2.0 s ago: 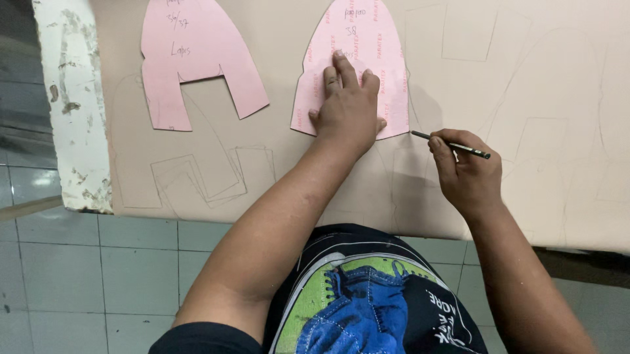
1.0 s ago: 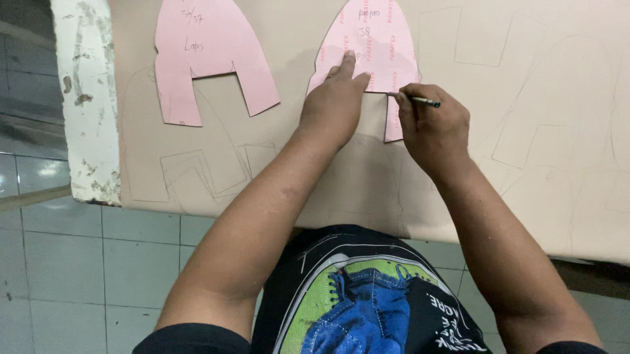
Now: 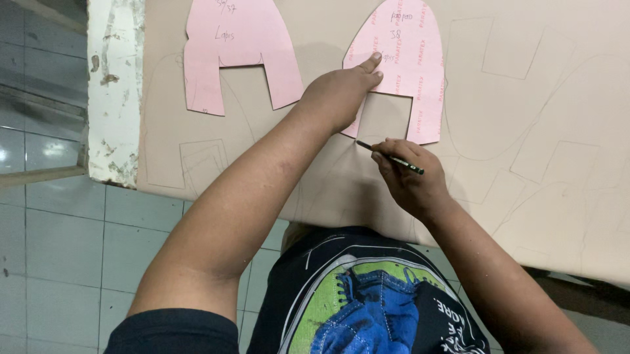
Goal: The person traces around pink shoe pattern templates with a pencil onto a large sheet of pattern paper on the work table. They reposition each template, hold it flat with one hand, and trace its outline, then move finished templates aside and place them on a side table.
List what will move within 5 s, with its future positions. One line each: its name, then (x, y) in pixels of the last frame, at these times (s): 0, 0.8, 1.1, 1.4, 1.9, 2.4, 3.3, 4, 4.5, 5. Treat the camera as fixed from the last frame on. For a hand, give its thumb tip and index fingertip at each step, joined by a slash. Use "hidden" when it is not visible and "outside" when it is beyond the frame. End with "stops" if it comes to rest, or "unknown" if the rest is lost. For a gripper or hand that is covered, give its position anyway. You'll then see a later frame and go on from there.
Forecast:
pink shoe template marked 38: (396, 61) (396, 61) (396, 61) (394, 61) (396, 74) (425, 83) (568, 193) (479, 220) (321, 160) (324, 160)
pink shoe template marked 36/37: (238, 37) (238, 37) (238, 37) (238, 37) (238, 49) (302, 166) (323, 144) (546, 139) stops
dark pencil: (391, 157) (350, 137) (364, 138) (434, 111) (443, 114) (487, 126) (569, 288) (523, 292) outside outside
left hand: (344, 91)/(378, 73) (340, 106)/(378, 72) (341, 115)/(371, 78) (293, 94)/(267, 58) (220, 94)/(184, 81) (326, 223)/(329, 203) (344, 210)/(339, 205) (442, 213)/(467, 226) (306, 194)/(316, 185) (306, 195)/(316, 187)
right hand: (376, 157)/(377, 150) (332, 135)/(333, 127) (347, 137)/(354, 135) (405, 130)/(450, 100) (418, 143)/(463, 114) (454, 166)/(492, 141) (551, 266)/(549, 261) (491, 278)/(485, 263) unknown

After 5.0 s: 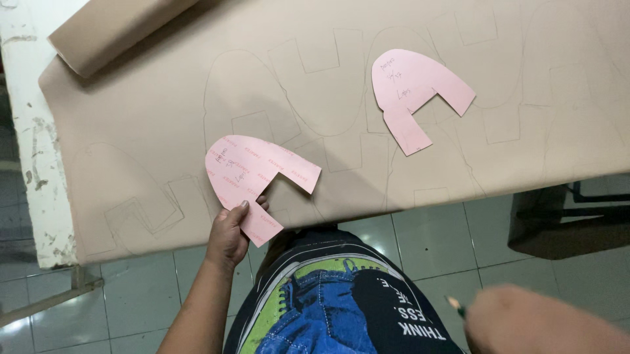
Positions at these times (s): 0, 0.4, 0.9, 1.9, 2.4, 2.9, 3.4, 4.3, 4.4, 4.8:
pink shoe template marked 38: (253, 170) (264, 172) (218, 160) (216, 123) (221, 130) (215, 133) (222, 131) stops
dark pencil: (459, 308) (507, 112) (383, 128) (226, 94) (231, 105) (230, 129) (233, 93) outside outside (217, 73)
roll of beige pattern paper: (116, 29) (116, 29) (116, 29) (116, 29) (116, 29) (116, 29) (116, 29) outside outside outside
left hand: (244, 203)/(255, 196) (260, 209)/(270, 198) (219, 210)/(214, 197) (163, 159)/(142, 128) (168, 159)/(148, 128) (163, 162)/(143, 130) (149, 143)/(131, 119) unknown
right hand: outside (491, 117)/(504, 99) (372, 137)/(377, 113) (212, 115)/(220, 111) (218, 122)/(230, 114) (220, 135)/(224, 112) (219, 100)/(229, 91) outside outside (213, 87)/(213, 75)

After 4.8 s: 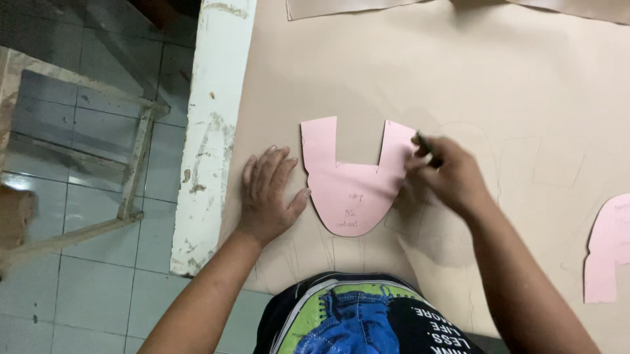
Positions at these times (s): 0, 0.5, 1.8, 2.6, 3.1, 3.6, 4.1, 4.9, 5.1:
dark pencil: (425, 149) (401, 207) (405, 197) stops
left hand: (308, 190)/(295, 159) (309, 208)/(295, 168) (307, 211)/(299, 182) (308, 217)/(299, 144) (307, 209)/(298, 145) (307, 211)/(296, 145) (306, 209)/(296, 145) (308, 215)/(296, 147) (308, 217)/(294, 146)
right hand: (414, 164)/(416, 145) (383, 223)/(395, 189) (398, 211)/(396, 182) (399, 208)/(396, 181) (398, 210)/(394, 181) (397, 215)/(399, 185) (397, 212)/(396, 182) (399, 214)/(398, 186) (395, 218)/(395, 185)

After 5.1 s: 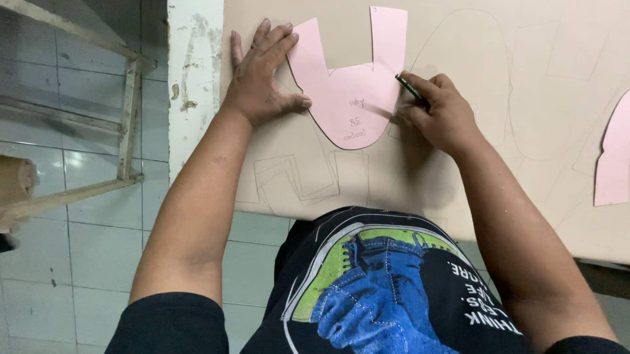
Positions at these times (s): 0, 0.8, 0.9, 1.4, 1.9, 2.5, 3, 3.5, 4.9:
left hand: (315, 115)/(294, 37) (310, 106)/(294, 39) (310, 105)/(294, 39) (311, 108)/(293, 42) (310, 110)/(292, 43) (312, 108)/(292, 41) (308, 98)/(287, 59) (325, 140)/(312, 116) (329, 144)/(320, 126)

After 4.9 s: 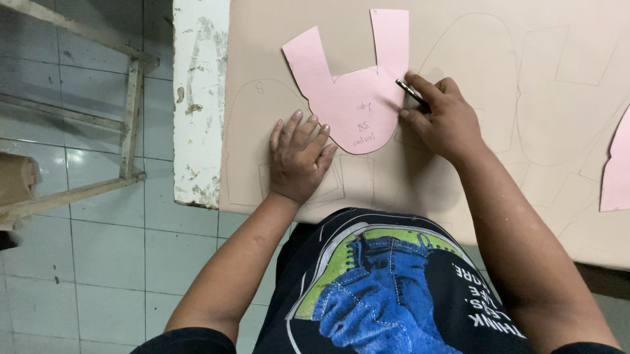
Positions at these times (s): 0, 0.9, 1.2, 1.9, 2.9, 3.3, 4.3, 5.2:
pink shoe template marked 36/37: (619, 155) outside outside outside outside outside outside outside
dark pencil: (414, 95) outside (613, 228) (427, 156) (444, 152) (443, 150) (388, 124) (389, 123)
left hand: (334, 148)/(325, 130) (339, 137)/(326, 131) (344, 133)/(333, 115) outside outside (259, 1)/outside outside outside
right hand: (404, 114)/(409, 76) (600, 201)/outside (614, 165)/(608, 172) (414, 164)/(411, 151) (428, 163)/(428, 160) (428, 162)/(430, 160) (382, 143)/(380, 110) (381, 142)/(380, 109)

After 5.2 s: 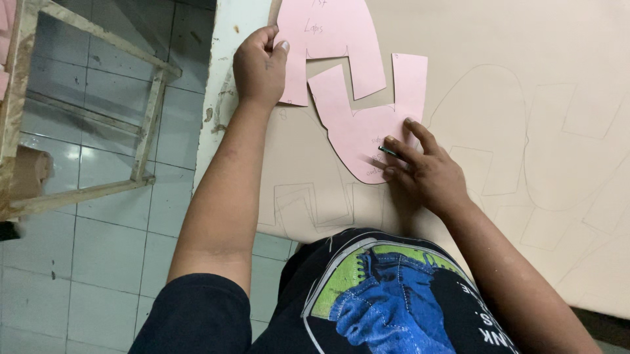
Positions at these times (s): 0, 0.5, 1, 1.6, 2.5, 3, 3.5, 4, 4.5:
pink shoe template marked 36/37: (327, 32) (325, 31) (322, 29) (320, 26) (321, 12) (546, 56) stops
dark pencil: (396, 155) (396, 154) (396, 153) (395, 154) (395, 155) (395, 155) (432, 133) (426, 137) (423, 139)
left hand: (288, 37)/(278, 21) (287, 35)/(276, 19) (283, 37)/(271, 20) (280, 36)/(270, 19) (291, 4)/(293, 3) (334, 126)/(315, 86) (334, 137)/(316, 95) stops
right hand: (387, 172)/(389, 143) (387, 171)/(389, 142) (388, 170)/(388, 142) (387, 171)/(388, 143) (387, 173)/(388, 144) (393, 168)/(389, 143) (411, 158)/(422, 115) (411, 160)/(420, 118) (406, 163)/(418, 120)

